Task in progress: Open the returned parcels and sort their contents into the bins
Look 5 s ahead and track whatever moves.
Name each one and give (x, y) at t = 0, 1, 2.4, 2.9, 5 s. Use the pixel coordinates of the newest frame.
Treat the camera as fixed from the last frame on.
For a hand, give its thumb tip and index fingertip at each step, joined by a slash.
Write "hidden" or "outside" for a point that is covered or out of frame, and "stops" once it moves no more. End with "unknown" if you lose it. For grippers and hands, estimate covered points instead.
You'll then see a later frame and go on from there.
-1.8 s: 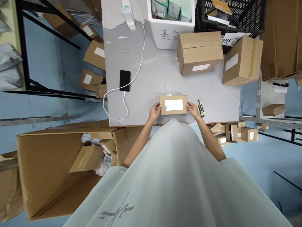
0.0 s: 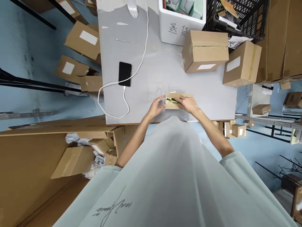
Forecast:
yellow and black utility knife: (174, 101) (177, 100) (201, 104) (200, 104) hidden
left hand: (166, 105)/(164, 96) (166, 104)/(166, 96) (180, 110)/(182, 94) (181, 111)/(181, 94) (181, 114)/(174, 97)
right hand: (178, 103)/(173, 99) (179, 101)/(170, 98) (195, 107)/(195, 102) (194, 108)/(194, 102) unknown

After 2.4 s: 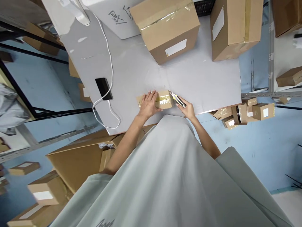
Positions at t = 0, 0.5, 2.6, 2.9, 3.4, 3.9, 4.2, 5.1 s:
small cardboard parcel: (156, 100) (155, 101) (150, 106) (151, 104) stops
yellow and black utility knife: (178, 100) (178, 100) hidden (173, 97) (173, 102) stops
left hand: (162, 111)/(159, 91) (163, 111)/(158, 92) (161, 115)/(149, 99) (156, 113)/(155, 94) (156, 114)/(149, 93) stops

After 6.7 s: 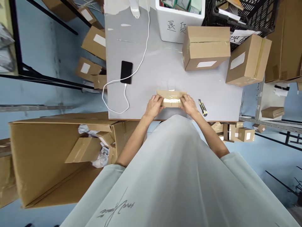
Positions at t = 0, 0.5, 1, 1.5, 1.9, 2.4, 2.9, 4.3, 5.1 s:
small cardboard parcel: (171, 99) (172, 100) (172, 102) (172, 101) (173, 102) (173, 101) (173, 102) (173, 93) (184, 102)
green and pink product box: hidden hidden (173, 104) (172, 100) (173, 102) (173, 102) (173, 103) (163, 91) (164, 88)
left hand: (163, 107)/(165, 99) (163, 107)/(165, 101) (163, 111)/(164, 109) (155, 106)/(159, 107) (157, 107)/(161, 105) (166, 99)/(164, 92) (154, 99)/(153, 97) (157, 100)/(157, 89) (159, 99)/(155, 88)
right hand: (180, 106)/(179, 99) (179, 106)/(179, 100) (181, 105)/(181, 106) (183, 97)/(182, 98) (187, 100)/(186, 101) (177, 105)/(181, 100) (193, 105)/(194, 98) (185, 101)/(193, 90) (200, 101)/(198, 105)

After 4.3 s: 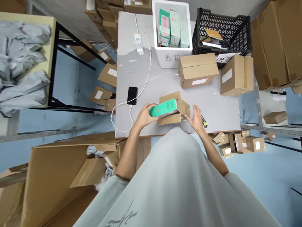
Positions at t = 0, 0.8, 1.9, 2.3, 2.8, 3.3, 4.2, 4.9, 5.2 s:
small cardboard parcel: (173, 109) (184, 116) (234, 113) stops
green and pink product box: (163, 108) (164, 106) (215, 110) (206, 112) (184, 120) (171, 127) (173, 118) (180, 115) (177, 116)
left hand: (158, 117)/(158, 107) (159, 116)/(156, 107) (214, 116)/(208, 114) (206, 119)/(200, 116) (181, 128)/(169, 113) (166, 137)/(160, 119) (178, 123)/(171, 115) (178, 129)/(175, 115) (166, 120)/(174, 121)
right hand: (183, 115)/(190, 105) (198, 113)/(197, 118) (242, 124)/(242, 123) (216, 118)/(213, 108) (194, 120)/(196, 107) (184, 125)/(182, 124) (177, 131)/(183, 124) (186, 119)/(189, 105) (190, 112)/(188, 104)

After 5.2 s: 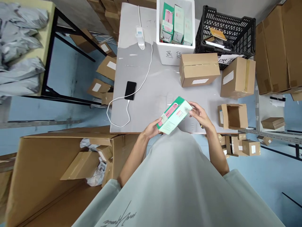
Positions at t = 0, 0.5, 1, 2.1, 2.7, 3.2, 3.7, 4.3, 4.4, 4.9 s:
green and pink product box: (174, 115) (176, 115) (180, 116) (176, 120) (173, 126) (171, 123) (175, 117) stops
left hand: (163, 118)/(171, 120) (168, 119)/(170, 116) (170, 119)/(176, 120) (173, 129)/(169, 119) (164, 135)/(167, 123) (163, 125)/(164, 118) (174, 124)/(171, 113) (176, 120)/(176, 114) (175, 118)/(176, 113) (175, 112)/(176, 115)

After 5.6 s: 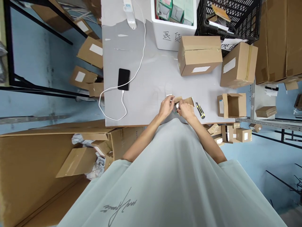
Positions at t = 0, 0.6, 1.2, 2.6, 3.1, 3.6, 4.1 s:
green and pink product box: (176, 105) (177, 106) (167, 106) (169, 110) stops
pale blue thermos bottle: (177, 106) (188, 102) (199, 97) (194, 105) stops
left hand: (175, 102)/(176, 99) (175, 113)/(177, 99) (165, 114)/(163, 101) (190, 122)/(187, 111) (192, 123)/(191, 114) (189, 121)/(190, 115) (191, 120)/(190, 117)
right hand: (179, 110)/(180, 104) (188, 104)/(191, 98) (213, 94)/(211, 88) unknown

